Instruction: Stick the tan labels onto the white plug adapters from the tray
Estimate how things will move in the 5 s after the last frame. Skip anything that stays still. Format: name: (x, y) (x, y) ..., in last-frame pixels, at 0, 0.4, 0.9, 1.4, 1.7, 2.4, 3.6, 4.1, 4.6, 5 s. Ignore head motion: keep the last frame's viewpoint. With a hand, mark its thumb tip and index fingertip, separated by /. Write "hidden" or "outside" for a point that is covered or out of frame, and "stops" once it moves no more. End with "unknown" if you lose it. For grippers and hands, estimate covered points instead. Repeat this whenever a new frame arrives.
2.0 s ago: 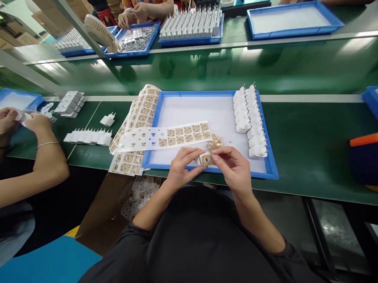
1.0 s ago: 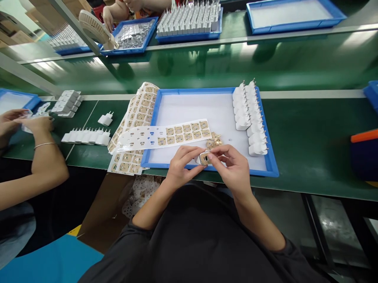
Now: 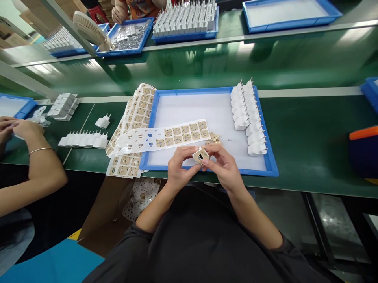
tan label: (201, 156) (203, 160) (203, 162) (198, 161) (200, 166) (201, 166) stops
left hand: (202, 162)/(198, 150) (204, 161)/(203, 157) (204, 164)/(201, 157) (201, 164)/(196, 157) (202, 165)/(199, 160) (203, 165)/(200, 160) (205, 168)/(202, 165) stops
right hand: (202, 161)/(201, 149) (206, 155)/(205, 152) (207, 157)/(205, 154) (204, 160)/(204, 153) (203, 158)/(204, 157) (204, 158)/(205, 157) (208, 161)/(207, 161) stops

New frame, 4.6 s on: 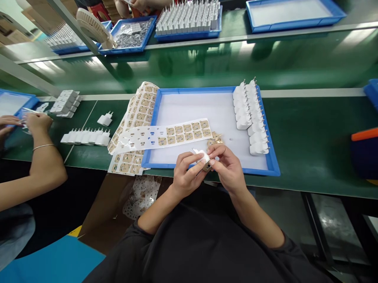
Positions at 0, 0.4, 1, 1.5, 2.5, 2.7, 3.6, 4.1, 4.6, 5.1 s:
white plug adapter: (204, 160) (203, 159) (196, 154) (137, 130) (104, 121) stops
tan label: (208, 165) (206, 165) (224, 155) (222, 139) (233, 137) (233, 137) (233, 137) (233, 137) (233, 137) hidden
white label backing strip: (164, 135) (164, 135) (164, 135) (164, 135) (168, 137) (169, 140) (172, 150) (170, 148) (171, 137) (168, 137)
tan label: hidden hidden hidden hidden hidden hidden hidden (169, 154) (198, 165) (206, 164)
left hand: (207, 166)/(207, 163) (207, 166)/(206, 162) (200, 159)/(192, 149) (140, 135)/(130, 124) (153, 135)/(147, 127) (156, 140)/(153, 139) unknown
right hand: (210, 159)/(211, 159) (211, 158)/(210, 158) (226, 152)/(225, 149) (225, 143)/(224, 140) (210, 147)/(206, 145) (184, 149)/(179, 148) (167, 150)/(165, 151) (175, 151)/(172, 153) (203, 160)/(203, 162) (210, 167)/(208, 168)

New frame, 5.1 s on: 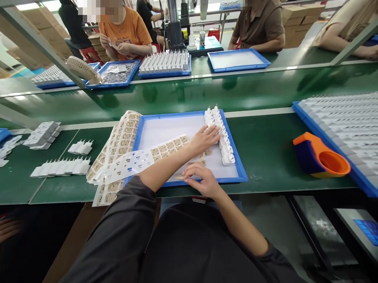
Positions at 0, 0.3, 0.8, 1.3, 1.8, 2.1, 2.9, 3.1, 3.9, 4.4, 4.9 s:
white plug adapter: (213, 136) (195, 146) (186, 163) (182, 168) (180, 168) (180, 168) (178, 166) (180, 166) (180, 167) (180, 168) (132, 157)
tan label: (182, 178) (188, 177) (190, 168) (187, 168) (186, 168) (185, 169) (181, 167) (184, 171) (184, 174) (183, 173) (200, 153)
left hand: (212, 139)/(217, 138) (197, 155)/(189, 143) (189, 173)/(181, 163) (187, 175)/(183, 161) (187, 175)/(183, 162) (187, 175)/(183, 162) (184, 174)/(177, 163) (186, 173)/(181, 170) (187, 174)/(181, 172) (186, 176)/(179, 169) (142, 158)/(136, 146)
right hand: (185, 179)/(185, 181) (194, 173)/(193, 174) (194, 164)/(195, 164) (193, 162)/(195, 163) (192, 163)/(193, 164) (191, 162)/(193, 163) (183, 169)/(183, 161) (187, 165)/(186, 163) (186, 167)/(186, 165) (188, 170)/(186, 171) (198, 153)/(198, 147)

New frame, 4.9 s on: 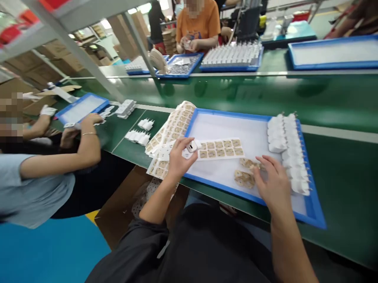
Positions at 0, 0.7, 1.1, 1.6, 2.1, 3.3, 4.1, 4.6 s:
white label backing strip: (200, 150) (200, 150) (198, 153) (199, 156) (197, 157) (203, 156) (194, 157) (194, 157)
white plug adapter: (191, 148) (151, 126) stops
white plug adapter: hidden hidden hidden hidden hidden (303, 189) (292, 179) (199, 174)
tan label: hidden hidden hidden hidden hidden (226, 169) (229, 199) (229, 184)
left hand: (193, 151)/(192, 137) (162, 123)/(157, 122) (197, 147)/(195, 145) (193, 149)/(194, 148) (193, 152)/(193, 148) (199, 146)/(199, 144) (272, 176)/(280, 173) (198, 181)/(193, 168)
right hand: (254, 165)/(254, 158) (252, 166)/(250, 162) (253, 168)/(248, 164) (216, 165)/(211, 163) (214, 165)/(210, 162) (234, 171)/(231, 171) (234, 196)/(233, 199) (236, 184)/(234, 185)

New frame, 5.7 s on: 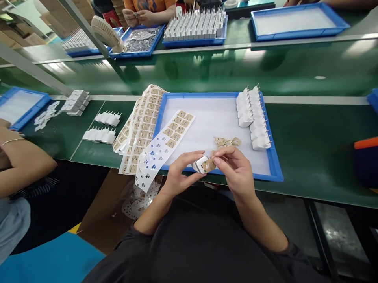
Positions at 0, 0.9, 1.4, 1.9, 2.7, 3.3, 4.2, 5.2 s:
white label backing strip: (162, 146) (162, 146) (162, 146) (162, 146) (162, 146) (162, 146) (162, 146) (176, 160)
white plug adapter: (201, 164) (201, 165) (198, 164) (199, 159) (200, 162) (142, 142) (112, 118) (118, 122)
tan label: (208, 165) (204, 165) (200, 166) (201, 163) (201, 167) (218, 145) (218, 142) hidden
left hand: (203, 174)/(202, 155) (204, 174)/(205, 155) (202, 172)/(200, 154) (203, 168)/(199, 158) (205, 173)/(202, 161) (147, 145)/(137, 135) (128, 106)/(122, 112) (182, 156)/(175, 160)
right hand: (215, 158)/(216, 157) (209, 159)/(212, 157) (203, 159)/(207, 154) (204, 158)/(205, 157) (205, 159)/(204, 158) (221, 144)/(219, 138) (220, 146)/(217, 143) (187, 160)/(181, 160)

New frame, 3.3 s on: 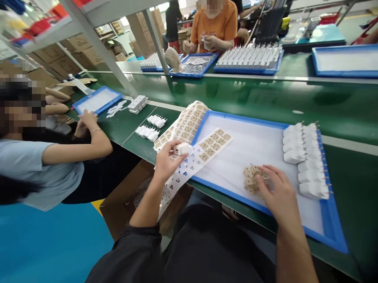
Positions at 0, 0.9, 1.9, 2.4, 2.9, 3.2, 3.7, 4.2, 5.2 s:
white label backing strip: (192, 161) (192, 161) (211, 176) (211, 162) (211, 154) stops
white plug adapter: (183, 149) (162, 123) (165, 127) stops
white plug adapter: hidden hidden hidden (333, 198) (342, 200) (347, 201) (265, 184) (268, 186) (265, 185)
tan label: hidden hidden hidden (257, 179) (249, 203) (251, 206) (259, 200) (264, 191) (260, 185)
left hand: (186, 153)/(181, 142) (177, 116)/(171, 120) (219, 175)/(208, 176) (211, 159)/(205, 156) (308, 188)/(336, 201) (311, 191)/(322, 192) (255, 192)/(247, 175) (253, 190)/(257, 175) (255, 193)/(254, 177)
right hand: (259, 175)/(258, 167) (258, 177)/(254, 172) (223, 180)/(217, 178) (259, 188)/(260, 188) (256, 203)/(256, 205) (258, 204)/(256, 207) (269, 197)/(268, 197) (275, 188)/(274, 189) (270, 183)/(270, 185)

